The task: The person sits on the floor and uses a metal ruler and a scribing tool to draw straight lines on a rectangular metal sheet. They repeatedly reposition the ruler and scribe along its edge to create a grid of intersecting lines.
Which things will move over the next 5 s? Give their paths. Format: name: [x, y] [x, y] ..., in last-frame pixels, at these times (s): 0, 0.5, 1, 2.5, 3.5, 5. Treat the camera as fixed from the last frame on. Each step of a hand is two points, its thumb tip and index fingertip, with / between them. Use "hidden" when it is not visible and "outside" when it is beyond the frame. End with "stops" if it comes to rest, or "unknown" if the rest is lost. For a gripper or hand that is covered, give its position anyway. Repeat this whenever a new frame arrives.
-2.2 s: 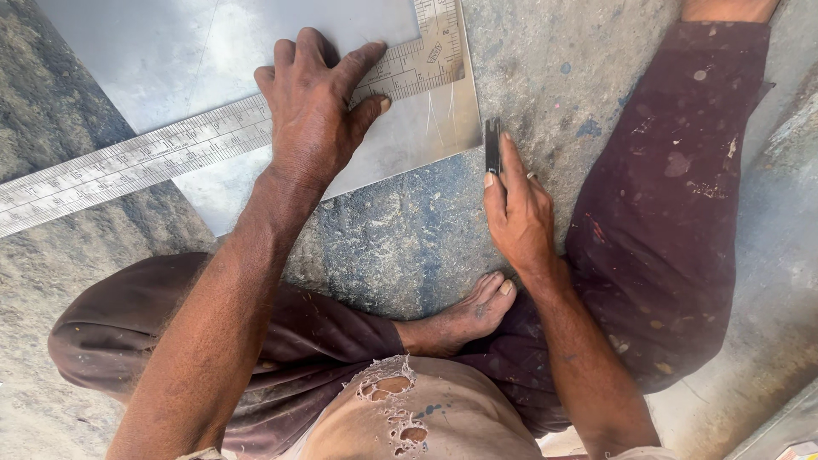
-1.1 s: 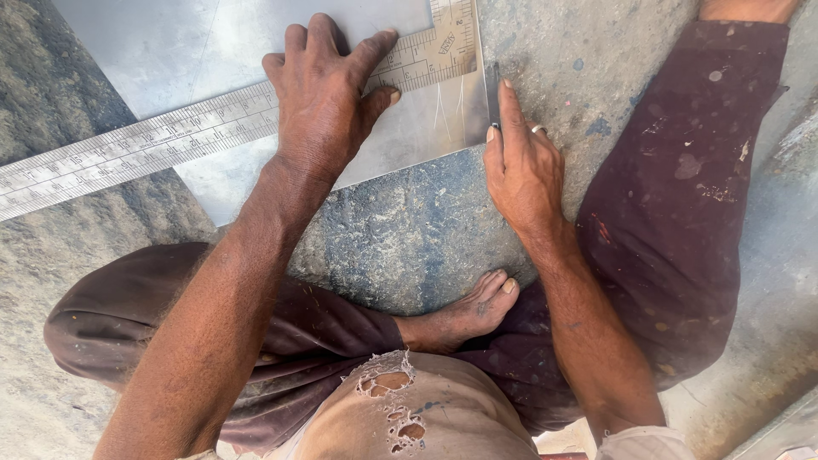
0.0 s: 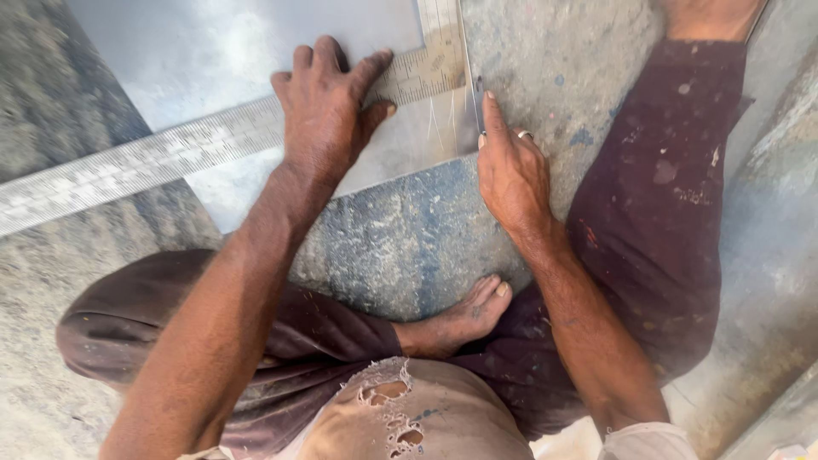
L-shaped steel ruler: [233, 133] [234, 135] [218, 146] outside outside outside
black notched scribing tool: [482, 107] [475, 107] [500, 154] [403, 236] [312, 218] [204, 177]
rectangular metal sheet with scribed lines: [266, 49] [266, 49] [266, 49] [381, 174] [354, 153] [354, 153]
left hand: [390, 110]/[386, 56] [389, 112]/[384, 58] [382, 121]/[376, 65] [124, 229]/[81, 175] [135, 211]/[98, 164] [133, 208]/[96, 161]
right hand: [487, 146]/[497, 101] [482, 143]/[491, 95] [497, 186]/[513, 146] [406, 248]/[405, 239] [316, 243]/[322, 230] [234, 204]/[206, 170]

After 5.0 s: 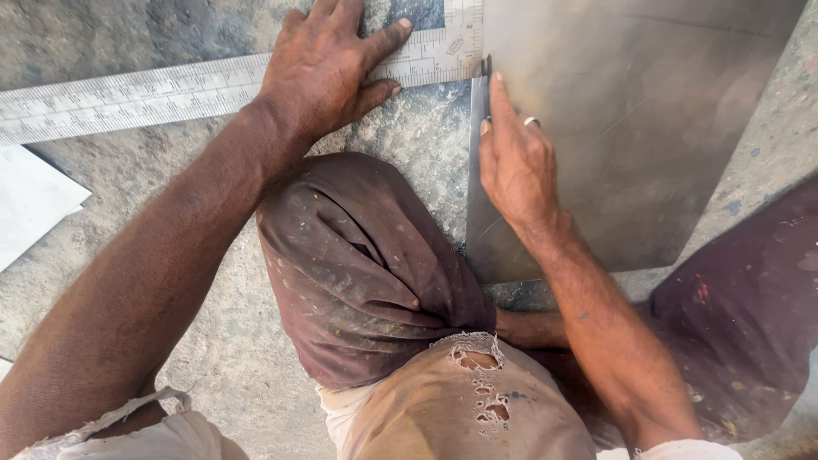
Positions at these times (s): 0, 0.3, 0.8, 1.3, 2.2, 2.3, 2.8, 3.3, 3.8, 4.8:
L-shaped steel ruler: [220, 88] [215, 88] [237, 81] [241, 80] [243, 80] [241, 81] [244, 81] [255, 76] [273, 74] [273, 71]
black notched scribing tool: [487, 89] [499, 167] [511, 157] [509, 156] [505, 94] [501, 90] [501, 87] [520, 165] [518, 162] [538, 100]
left hand: [393, 87]/[399, 24] [393, 89]/[402, 24] [406, 88]/[411, 26] [404, 85]/[414, 27] [406, 88]/[408, 35] [407, 88]/[410, 33] [407, 83]/[416, 22] [424, 81]/[433, 17] [431, 83]/[444, 18] [429, 82]/[442, 26]
right hand: [490, 126]/[503, 83] [496, 197]/[510, 156] [509, 184]/[528, 147] [508, 185]/[527, 146] [507, 129]/[522, 84] [499, 129]/[517, 83] [503, 135]/[515, 92] [516, 192]/[535, 155] [517, 191]/[534, 155] [535, 137]/[558, 92]

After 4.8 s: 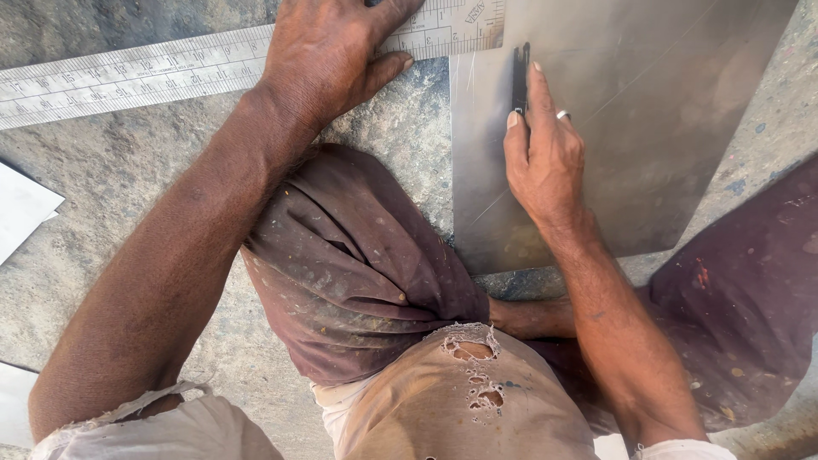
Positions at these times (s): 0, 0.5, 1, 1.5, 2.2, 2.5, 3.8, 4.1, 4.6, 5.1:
L-shaped steel ruler: [230, 60] [230, 60] [233, 60] [232, 63] [492, 12] [534, 7] [515, 12] [517, 14] stops
black notched scribing tool: [520, 79] [512, 74] [506, 70] [507, 81] [576, 187] stops
left hand: [402, 65]/[409, 2] [405, 63]/[409, 1] [403, 65]/[409, 5] [407, 62]/outside outside [677, 2]/outside outside outside outside outside
right hand: [518, 119]/[541, 69] [510, 113]/[531, 63] [501, 114]/[519, 68] [507, 128]/[523, 76] [579, 195]/[586, 187] [578, 190]/[586, 181] [575, 187]/[583, 178] [576, 187]/[584, 178] [577, 187]/[584, 177] [584, 184]/[588, 176]

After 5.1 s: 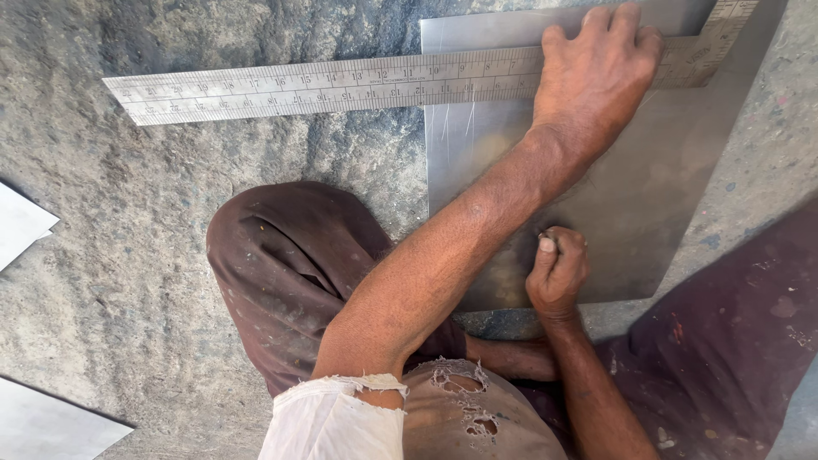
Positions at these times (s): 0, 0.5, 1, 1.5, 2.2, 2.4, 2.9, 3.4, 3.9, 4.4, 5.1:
L-shaped steel ruler: [491, 75] [473, 85] [510, 86] [512, 85] [499, 91] [483, 93] [487, 84] [493, 79] [497, 80] stops
black notched scribing tool: [543, 235] [728, 138] [707, 113] [713, 110] [769, 111] [759, 101] [665, 185] [697, 161] [717, 110] [696, 124] [691, 167]
rectangular metal sheet with scribed lines: [575, 169] [532, 167] [513, 152] stops
left hand: [616, 67]/[630, 45] [616, 96]/[662, 43] [627, 104]/[677, 48] [626, 102]/[676, 47] [617, 102]/[665, 45] [606, 96]/[650, 35] [623, 85]/[669, 25] stops
right hand: [548, 239]/[553, 231] [709, 168]/[738, 147] [684, 157]/[731, 111] [695, 161]/[732, 116] [747, 135]/[743, 135] [743, 126]/[739, 123] [657, 204]/[667, 195] [683, 186]/[698, 170] [699, 142]/[744, 99] [690, 151]/[724, 109] [683, 201]/[718, 161]

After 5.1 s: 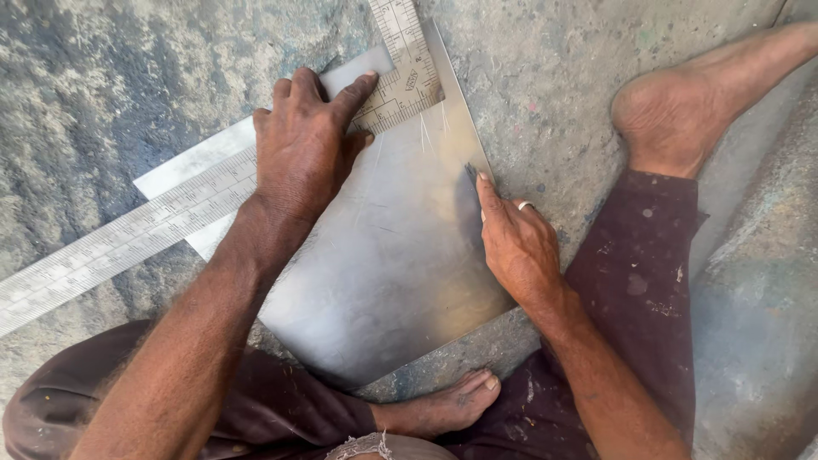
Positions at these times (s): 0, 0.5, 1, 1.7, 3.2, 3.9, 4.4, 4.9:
L-shaped steel ruler: [224, 189] [230, 181] [233, 181] [235, 182] [217, 206] [35, 339] [253, 144] [321, 129]
black notched scribing tool: [473, 185] [476, 183] [488, 167] [474, 122] [507, 176] [396, 158] [468, 296] [508, 274]
rectangular metal sheet with scribed lines: [355, 210] [355, 210] [355, 210] [355, 210] [355, 210] [315, 228] stops
left hand: [367, 142]/[369, 81] [373, 136]/[378, 75] [377, 138]/[382, 74] [377, 135]/[383, 73] [370, 151]/[378, 86] [132, 218]/[35, 70] outside [260, 88]/[238, 89]
right hand: [485, 217]/[488, 174] [485, 215]/[488, 173] [490, 195]/[499, 154] [484, 150]/[489, 104] [504, 206]/[513, 181] [401, 184]/[407, 177] [445, 345]/[453, 309] [463, 316]/[494, 285]

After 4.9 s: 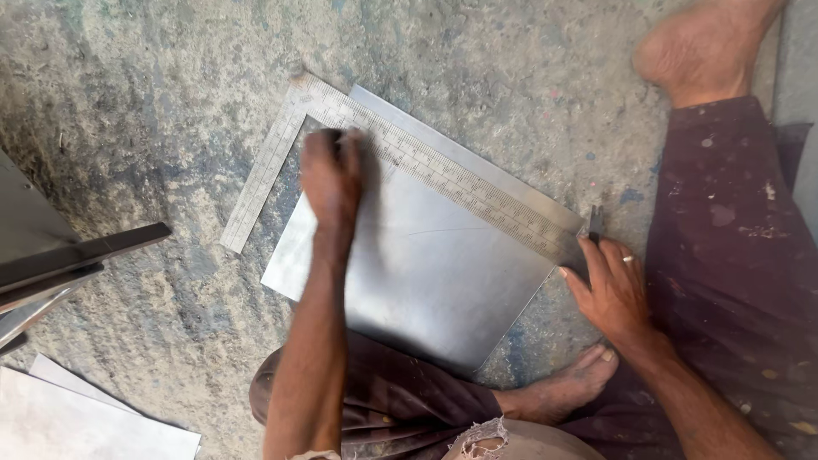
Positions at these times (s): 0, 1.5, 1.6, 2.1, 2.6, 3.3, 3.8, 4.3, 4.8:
L-shaped steel ruler: [403, 149] [428, 149] [428, 148] [428, 148] [423, 147] [423, 140] [422, 144] [422, 142] [410, 139]
black notched scribing tool: [594, 224] [597, 208] [598, 205] [597, 204] [596, 205] [601, 206] [602, 206] [603, 206] [591, 203]
left hand: [359, 135]/[347, 143] [414, 156]/[375, 124] [414, 155]/[374, 124] [411, 156]/[373, 124] [420, 153]/[382, 122] [419, 154]/[382, 124] [418, 155]/[381, 125] [420, 156]/[383, 123] [410, 152]/[374, 123]
right hand: [563, 274]/[583, 237] [563, 255]/[582, 223] [564, 254]/[583, 221] [564, 252]/[583, 220] [565, 250]/[580, 223] [568, 252]/[587, 232] [571, 254]/[588, 234] [570, 255]/[589, 234] [560, 251]/[577, 221]

